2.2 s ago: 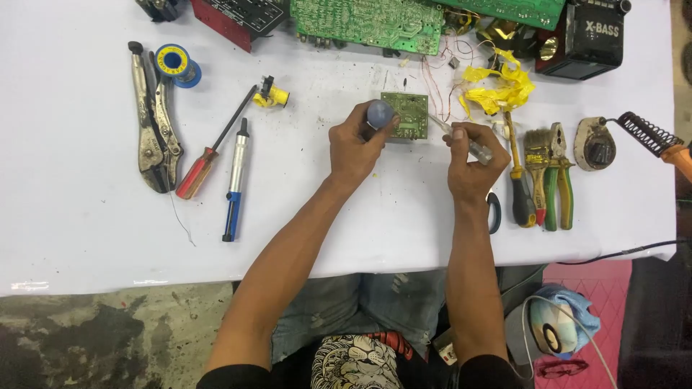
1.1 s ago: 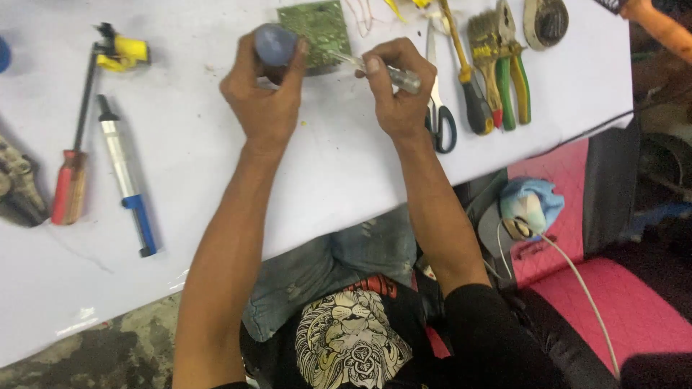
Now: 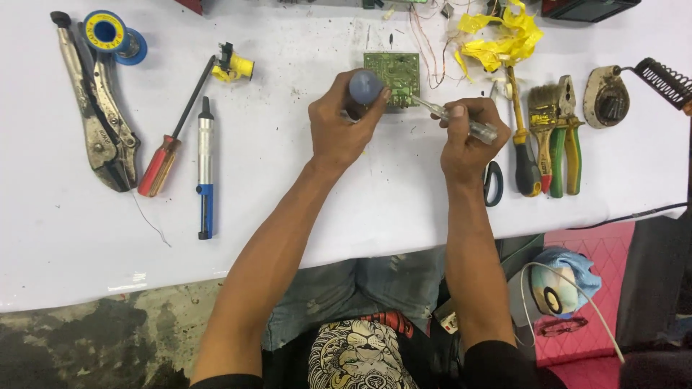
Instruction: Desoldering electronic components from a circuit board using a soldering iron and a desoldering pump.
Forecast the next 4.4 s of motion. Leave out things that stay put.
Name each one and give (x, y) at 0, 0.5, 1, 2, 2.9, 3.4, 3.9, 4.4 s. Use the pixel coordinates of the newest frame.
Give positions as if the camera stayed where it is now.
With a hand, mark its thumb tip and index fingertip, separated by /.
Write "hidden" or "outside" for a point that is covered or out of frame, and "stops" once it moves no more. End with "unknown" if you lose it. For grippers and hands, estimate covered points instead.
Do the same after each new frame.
clear-handled tester screwdriver: (461, 121) (462, 118) (459, 114) (455, 119) (445, 120) (451, 119) (466, 115) (450, 111)
right hand: (459, 106)/(452, 109) (458, 101)/(450, 108) (453, 98)/(449, 100) (450, 104)/(446, 105) (434, 106)/(433, 109) (445, 105)/(441, 110) (460, 99)/(453, 106) (440, 101)/(440, 101)

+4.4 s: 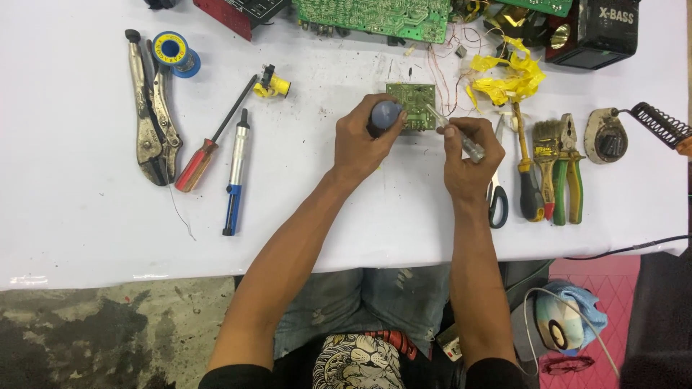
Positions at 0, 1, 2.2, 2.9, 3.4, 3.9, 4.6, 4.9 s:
dark bottle with blue cap: (385, 115) (386, 115) (369, 102) (380, 112) (382, 113) (381, 111) (376, 111) (375, 111)
left hand: (404, 116)/(394, 103) (404, 120)/(394, 110) (389, 104)/(381, 89) (399, 114)/(390, 97) (401, 116)/(392, 101) (401, 114)/(388, 99) (396, 109)/(385, 97) (396, 110)/(384, 96)
right hand: (450, 125)/(450, 125) (466, 124)/(461, 126) (444, 125)/(446, 111) (453, 127)/(453, 121) (453, 124)/(454, 118) (441, 129)/(443, 122) (445, 130)/(451, 121) (445, 124)/(455, 119)

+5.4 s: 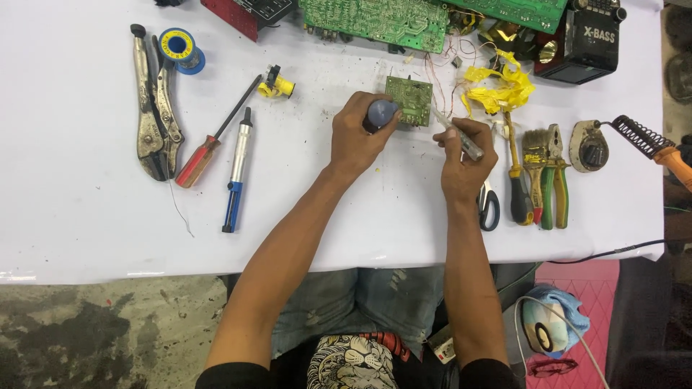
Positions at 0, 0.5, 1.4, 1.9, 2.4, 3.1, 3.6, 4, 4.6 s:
clear-handled tester screwdriver: (456, 133) (463, 134) (459, 144) (458, 136) (446, 142) (451, 142) (466, 140) (463, 137) (442, 134)
right hand: (450, 129)/(452, 123) (460, 130)/(461, 126) (455, 134)/(454, 133) (455, 131)/(457, 126) (441, 136)/(442, 131) (445, 134)/(445, 132) (463, 133)/(460, 131) (461, 130)/(460, 127) (436, 128)/(441, 123)

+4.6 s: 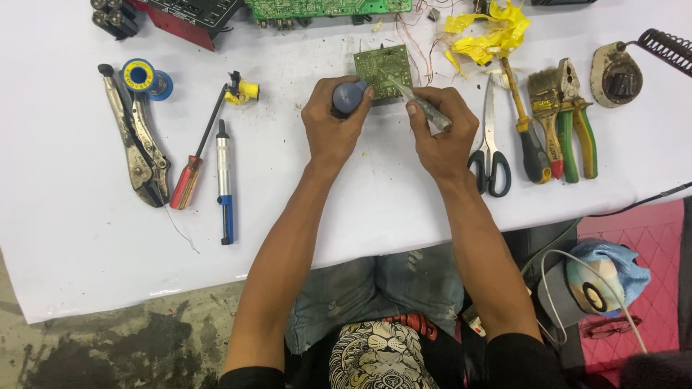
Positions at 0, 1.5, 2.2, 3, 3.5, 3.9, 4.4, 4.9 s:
dark bottle with blue cap: (347, 97) (344, 97) (345, 96) (349, 100) (352, 102) (349, 100) (345, 93) (337, 84)
clear-handled tester screwdriver: (419, 104) (419, 109) (428, 108) (433, 111) (421, 100) (423, 98) (422, 90) (446, 90)
left hand: (371, 89)/(357, 79) (367, 89)/(354, 80) (368, 89)/(353, 79) (374, 93)/(360, 83) (373, 95)/(360, 87) (372, 92)/(358, 82) (368, 89)/(356, 75) (359, 76)/(345, 66)
right hand: (412, 99)/(417, 92) (410, 109)/(415, 99) (419, 103)/(423, 97) (426, 103)/(429, 100) (413, 98)/(420, 89) (414, 96)/(418, 89) (414, 90)/(414, 68) (435, 90)/(440, 79)

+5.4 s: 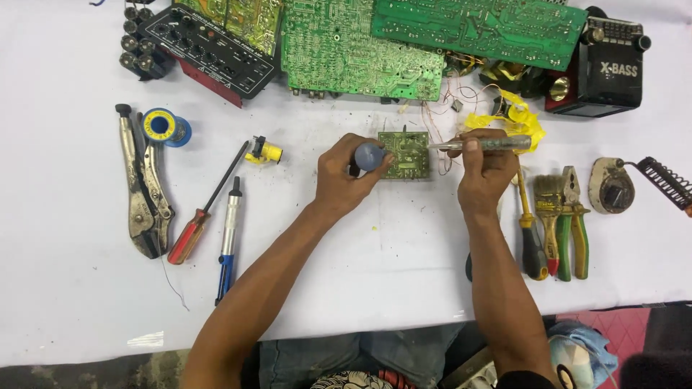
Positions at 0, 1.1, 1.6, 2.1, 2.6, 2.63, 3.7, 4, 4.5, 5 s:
clear-handled tester screwdriver: (483, 144) (476, 153) (466, 156) (473, 153) (482, 139) (484, 136) (477, 151) (473, 155) (463, 152) (460, 143)
right hand: (471, 140)/(463, 136) (462, 148)/(460, 144) (450, 154)/(452, 149) (461, 147)/(463, 146) (480, 134)/(471, 133) (483, 131)/(473, 131) (463, 144)/(459, 145) (459, 147)/(455, 147) (451, 148)/(449, 143) (446, 141)/(440, 136)

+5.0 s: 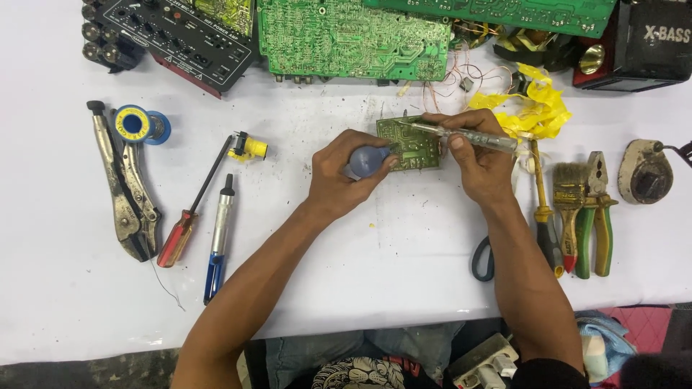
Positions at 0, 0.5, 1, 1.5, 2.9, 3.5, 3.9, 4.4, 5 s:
clear-handled tester screwdriver: (465, 135) (476, 148) (493, 144) (489, 140) (471, 145) (473, 145) (522, 114) (530, 151) (473, 159)
black-handled scissors: (483, 246) (483, 246) (483, 246) (483, 246) (483, 246) (483, 246) (483, 246) (514, 221) (511, 219)
right hand: (449, 134)/(443, 126) (459, 145)/(453, 140) (476, 136)/(470, 134) (475, 132)/(472, 129) (456, 140)/(454, 134) (458, 139)/(454, 132) (507, 110)/(505, 90) (534, 158)/(528, 133) (464, 154)/(448, 148)

